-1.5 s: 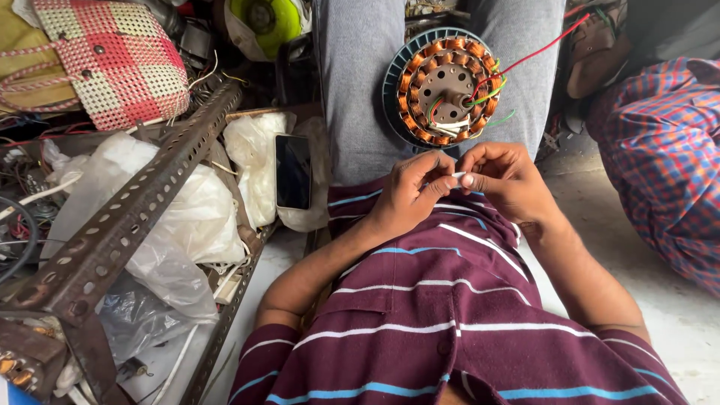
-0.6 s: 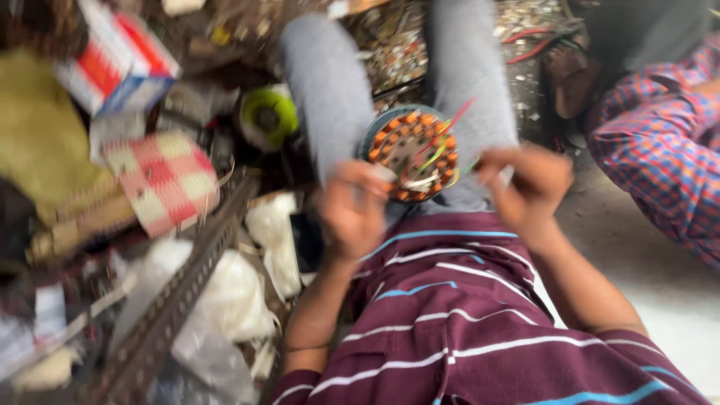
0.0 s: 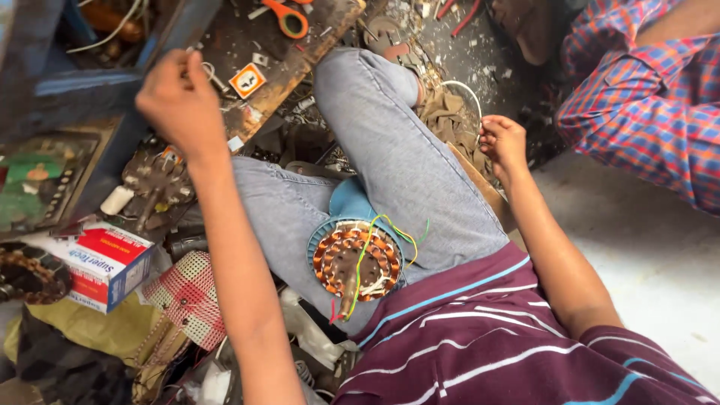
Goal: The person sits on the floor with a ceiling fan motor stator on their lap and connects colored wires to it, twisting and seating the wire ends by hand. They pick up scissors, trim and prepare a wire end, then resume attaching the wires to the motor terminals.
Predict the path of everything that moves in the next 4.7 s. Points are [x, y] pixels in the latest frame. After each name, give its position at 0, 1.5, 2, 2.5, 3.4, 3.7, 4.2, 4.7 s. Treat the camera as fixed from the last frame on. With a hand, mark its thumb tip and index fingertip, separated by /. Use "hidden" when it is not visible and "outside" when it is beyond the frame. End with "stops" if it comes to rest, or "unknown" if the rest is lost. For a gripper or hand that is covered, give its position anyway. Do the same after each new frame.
fan motor stator with copper coils and colored wires: [356, 259] [372, 161] [373, 145] [363, 110] [342, 177] stops
small white insulation piece: [192, 49] outside outside hidden hidden hidden hidden hidden
small tan paper strip: hidden hidden hidden hidden [388, 246] [373, 245] [337, 246] hidden
left hand: [196, 58]/[191, 57] [352, 87]/[346, 93] [352, 83]/[342, 89] [349, 62]/[342, 54] [378, 253]/[384, 249] [368, 251]/[369, 252] [336, 249]/[339, 246] [251, 144]/[251, 138]
right hand: [485, 123]/[483, 121] [388, 39]/[387, 26] [372, 31]/[374, 28] unknown

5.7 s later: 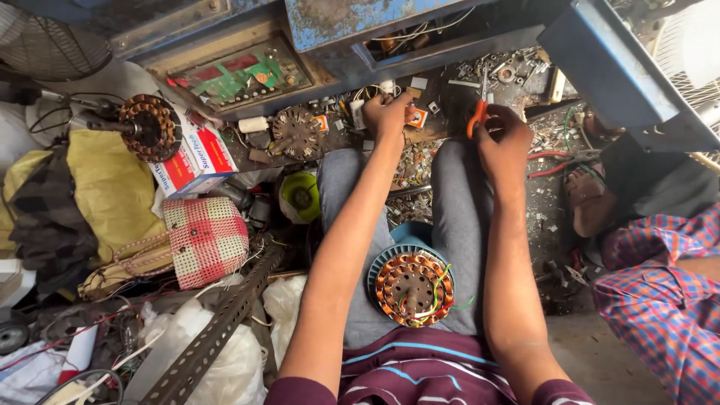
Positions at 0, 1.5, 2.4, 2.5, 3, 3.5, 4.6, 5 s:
orange-handled scissors: [480, 107] [368, 400] [349, 401] outside [434, 390] outside outside outside
small tan paper strip: hidden [345, 366] [344, 375] [340, 365] [366, 340] [382, 362] [376, 373] [375, 372]
left hand: [409, 92]/[395, 102] [340, 368]/[336, 349] [336, 370]/[318, 339] [334, 363]/[327, 346] [358, 339]/[361, 335] [374, 357]/[375, 345] [370, 364]/[364, 347] [369, 363]/[362, 348]
right hand: [481, 125]/[487, 109] outside/[384, 362] [381, 403]/[374, 365] outside/[396, 363] [469, 365]/[470, 341] outside/[433, 373] outside/[438, 375] outside/[439, 373]

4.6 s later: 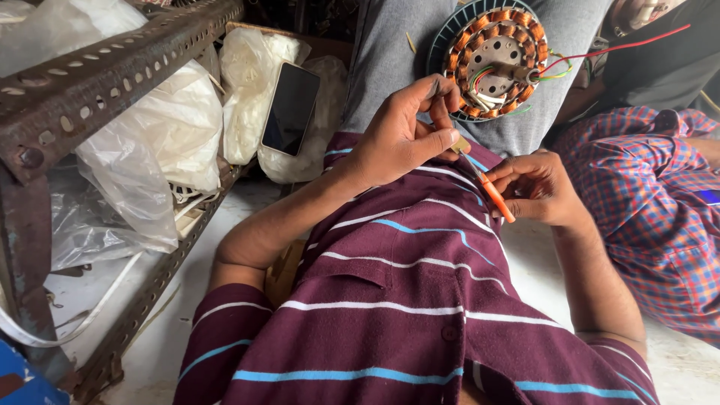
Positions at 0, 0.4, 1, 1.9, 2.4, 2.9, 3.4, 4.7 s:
orange-handled scissors: [487, 183] [487, 181] [480, 182] [477, 180] [476, 180] [480, 178] [461, 162] [461, 157]
small tan paper strip: [460, 144] [460, 142] [453, 142] [450, 144] [448, 145] [451, 138] [455, 109] [464, 107]
left hand: [456, 132]/[458, 108] [456, 131]/[455, 108] [451, 132]/[447, 115] [448, 136]/[439, 108] [446, 136]/[431, 114] [444, 128]/[434, 111] [441, 115]/[422, 126] [447, 113]/[432, 122]
right hand: [498, 211]/[485, 180] [500, 209]/[486, 179] [494, 206]/[482, 181] [492, 205]/[482, 179] [493, 204]/[480, 178] [491, 205]/[483, 178] [458, 185]/[459, 156] [446, 177]/[446, 150]

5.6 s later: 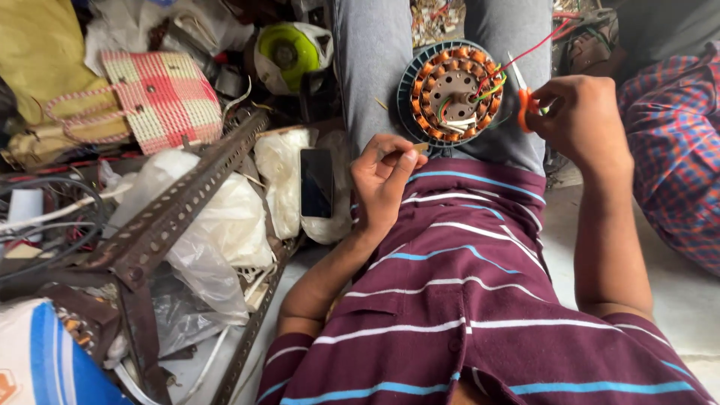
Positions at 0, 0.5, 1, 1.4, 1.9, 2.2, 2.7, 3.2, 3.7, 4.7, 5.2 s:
orange-handled scissors: [523, 94] [508, 96] [508, 96] [508, 96] [508, 96] [508, 96] [508, 96] [513, 101] [455, 195] [439, 198] [439, 196]
small tan paper strip: [420, 149] [446, 176] [439, 190] [441, 194] [444, 187] [442, 188] [440, 181] [414, 154] [410, 162] [399, 172] [398, 171]
left hand: [411, 152]/[413, 147] [439, 176]/[439, 169] [431, 187]/[433, 188] [434, 194]/[434, 197] [438, 184]/[436, 183] [442, 186]/[438, 187] [434, 182]/[436, 187] [405, 157]/[415, 166] [399, 161]/[406, 169] [391, 174]/[400, 173] [390, 173]/[403, 175]
right hand: [522, 112]/[532, 100] [457, 175]/[453, 168] [453, 199]/[443, 187] [447, 196]/[443, 192] [455, 179]/[450, 180] [452, 190]/[446, 184] [463, 170]/[464, 163] [516, 119]/[528, 100] [489, 219]/[466, 191] [474, 209]/[452, 188] [470, 209]/[452, 190]

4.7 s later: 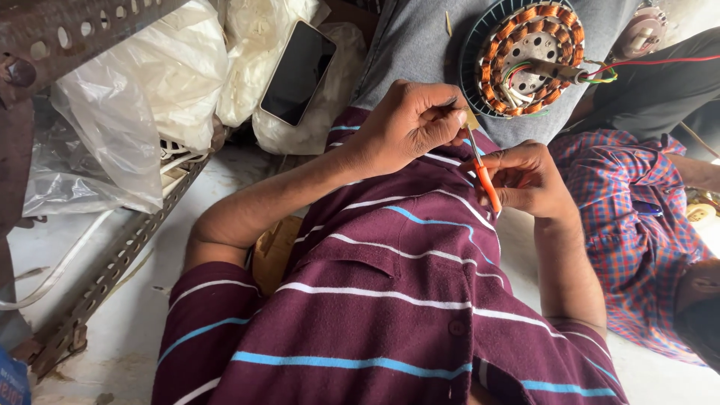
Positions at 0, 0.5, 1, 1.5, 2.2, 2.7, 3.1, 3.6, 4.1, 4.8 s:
orange-handled scissors: [481, 172] [481, 169] [469, 155] [451, 141] [450, 133] [620, 134] [595, 118] [548, 135] stops
small tan paper strip: [469, 119] [470, 117] [473, 103] [465, 89] [464, 81] [473, 92] [474, 100] [559, 163] [507, 169] [501, 166]
left hand: [464, 117]/[464, 121] [464, 115]/[466, 125] [457, 110]/[467, 108] [452, 96]/[463, 94] [451, 88]/[466, 88] [458, 93]/[474, 91] [469, 98]/[468, 107] [568, 164]/[558, 154] [503, 169]/[497, 174] [496, 165]/[499, 160]
right hand: [488, 198]/[474, 165] [485, 196]/[474, 166] [458, 182]/[457, 149] [439, 162]/[444, 130] [437, 153]/[443, 117] [610, 128]/[644, 126] [620, 140]/[634, 126] [558, 169]/[566, 162] [513, 186]/[516, 174] [501, 172]/[504, 167]

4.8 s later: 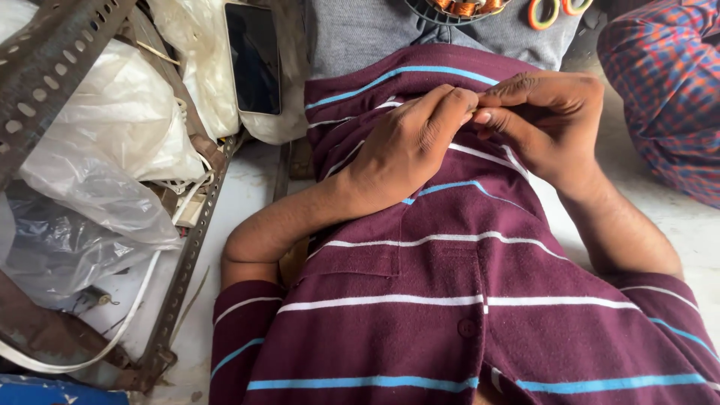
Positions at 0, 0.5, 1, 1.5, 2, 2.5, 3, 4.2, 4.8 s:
small tan paper strip: [476, 109] [476, 102] [480, 97] [479, 97] [477, 98] [475, 100] [472, 101] [469, 94] hidden
left hand: [466, 113]/[466, 106] [459, 110]/[473, 93] [455, 106]/[466, 99] [459, 108]/[475, 87] [458, 106]/[468, 85] [458, 104]/[469, 82] [469, 106]/[479, 88] [463, 97]/[461, 83] [466, 103]/[465, 80]
right hand: [480, 113]/[482, 104] [476, 107]/[484, 102] [480, 103]/[491, 98] [493, 91]/[487, 96] [465, 100]/[479, 85] [471, 103]/[477, 92] [478, 107]/[487, 99] [472, 98]/[482, 95] [473, 99]/[483, 85]

